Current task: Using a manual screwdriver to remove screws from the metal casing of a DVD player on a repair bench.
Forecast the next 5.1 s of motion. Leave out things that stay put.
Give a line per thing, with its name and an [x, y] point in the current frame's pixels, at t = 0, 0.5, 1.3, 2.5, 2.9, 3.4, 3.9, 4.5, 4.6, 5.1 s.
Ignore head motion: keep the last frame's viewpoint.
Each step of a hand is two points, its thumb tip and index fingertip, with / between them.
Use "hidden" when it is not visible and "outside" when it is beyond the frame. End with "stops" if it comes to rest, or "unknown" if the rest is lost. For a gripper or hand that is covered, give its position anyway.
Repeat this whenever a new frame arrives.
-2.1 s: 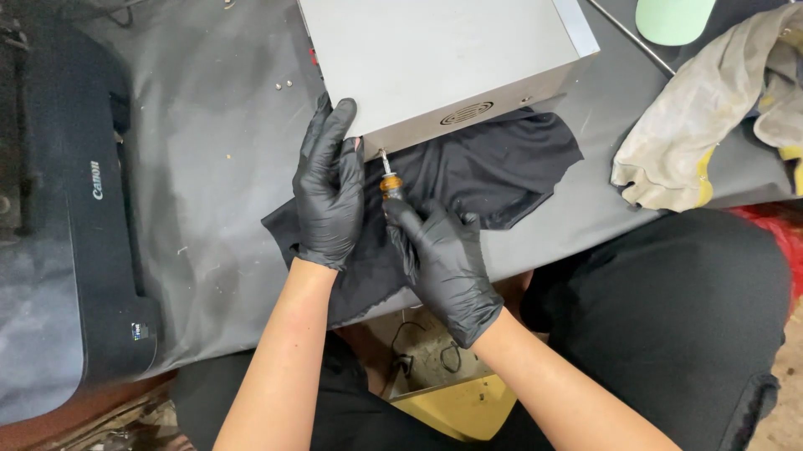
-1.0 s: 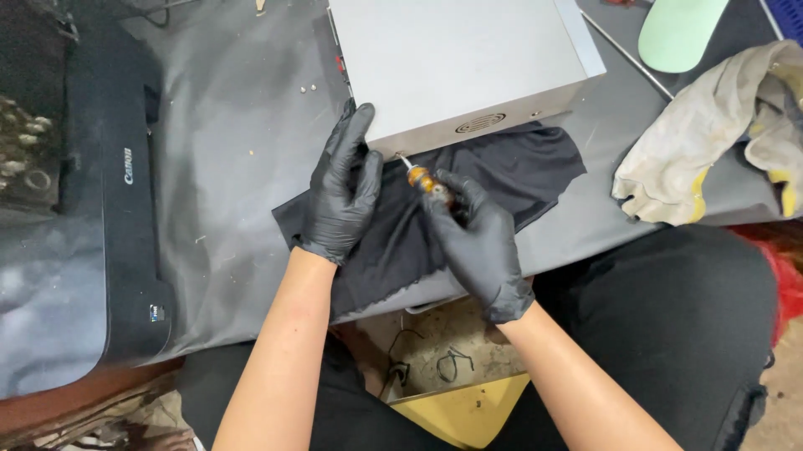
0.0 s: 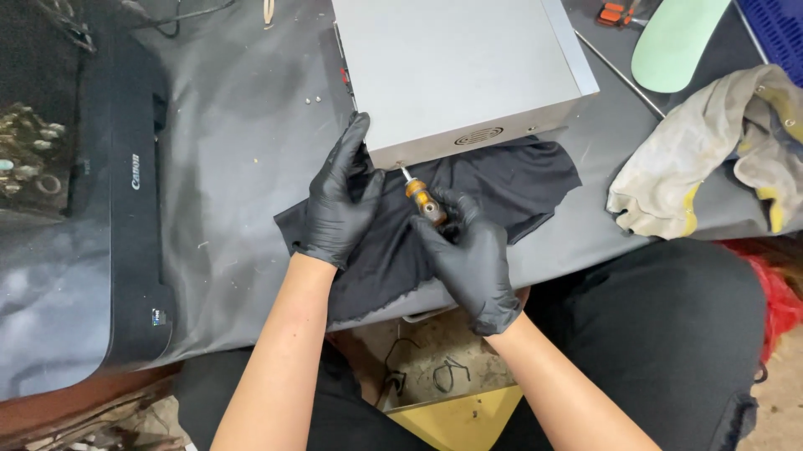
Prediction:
stubby orange and black screwdriver: [422, 198] [410, 199] [427, 200] [441, 200] [433, 202] [432, 196] [435, 198] [457, 193] [456, 197] [446, 197]
silver DVD player: [462, 71] [463, 77] [463, 86] [471, 99] [476, 101] [472, 94] [476, 93] [473, 79] [475, 87] [477, 88]
left hand: [379, 174]/[364, 118] [374, 175]/[365, 125] [364, 166]/[348, 125] [390, 170]/[369, 134] [385, 163]/[395, 144] [392, 165]/[395, 141] [390, 162]/[397, 139] [412, 179]/[388, 125] [417, 182]/[387, 123] [421, 185]/[389, 124]
right hand: [416, 219]/[430, 197] [403, 225]/[415, 211] [427, 222]/[435, 205] [439, 218]/[449, 191] [426, 226]/[443, 198] [434, 202]/[440, 194] [433, 211]/[442, 198] [465, 216]/[472, 187] [465, 212]/[472, 180] [447, 216]/[454, 199]

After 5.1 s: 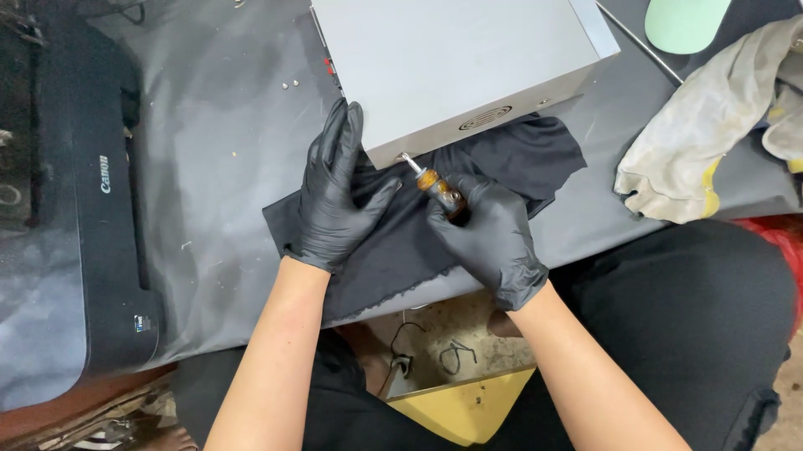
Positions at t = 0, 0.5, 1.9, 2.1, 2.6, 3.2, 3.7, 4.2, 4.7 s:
stubby orange and black screwdriver: [433, 185] [431, 189] [465, 178] [504, 141] [498, 166] [523, 161] [534, 152] stops
silver DVD player: [458, 63] [456, 65] [455, 41] [456, 40] [431, 20] [433, 23] [434, 39] stops
left hand: [404, 174]/[361, 110] [402, 177]/[367, 112] [407, 169]/[381, 117] [401, 158]/[378, 119] [361, 149]/[334, 111] [372, 146]/[332, 89] stops
right hand: [434, 206]/[441, 187] [430, 204]/[442, 190] [479, 170]/[471, 171] [529, 142]/[515, 129] [516, 161]/[507, 154] [519, 177]/[540, 151] [530, 170]/[544, 156] [527, 166]/[543, 151] [535, 164]/[548, 149]

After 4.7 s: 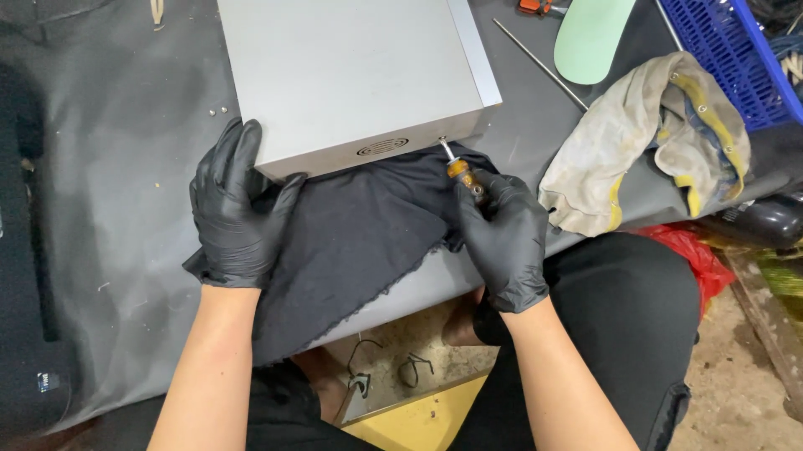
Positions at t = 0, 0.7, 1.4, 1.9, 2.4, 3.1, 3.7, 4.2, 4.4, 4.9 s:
stubby orange and black screwdriver: [460, 173] [462, 174] [457, 175] [460, 171] [459, 169] [465, 169] [465, 168] [463, 168] [460, 166] [417, 181]
right hand: [462, 189]/[474, 174] [462, 190]/[475, 175] [452, 201]/[474, 184] [459, 199]/[485, 169] [463, 190]/[481, 173] [456, 192]/[479, 158] [462, 188]/[479, 155] [471, 176]/[477, 153] [471, 173]/[466, 168] [431, 196]/[441, 181]

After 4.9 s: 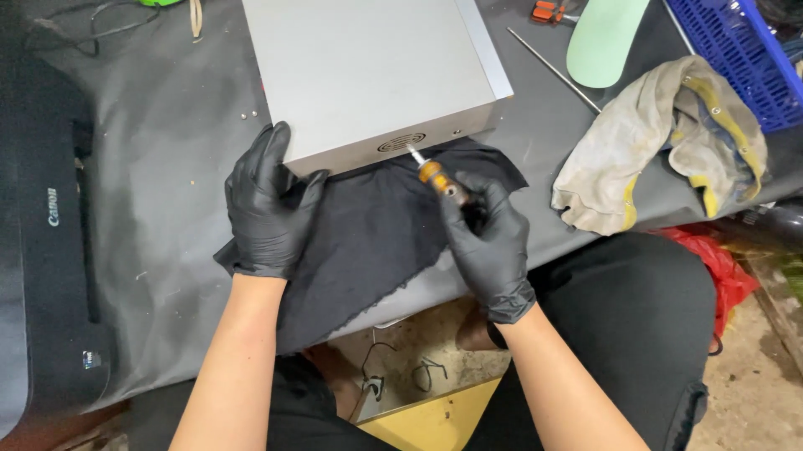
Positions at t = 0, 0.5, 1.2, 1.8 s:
stubby orange and black screwdriver: [435, 178] [350, 204] [342, 203] [335, 208]
silver DVD player: [375, 71] [374, 88] [370, 88] [365, 81]
left hand: [322, 174]/[282, 129] [314, 176]/[280, 130] [313, 175]/[281, 129] [301, 176]/[272, 137]
right hand: [449, 192]/[458, 179] [364, 228]/[368, 209] [350, 221]/[361, 207] [333, 240]/[362, 225]

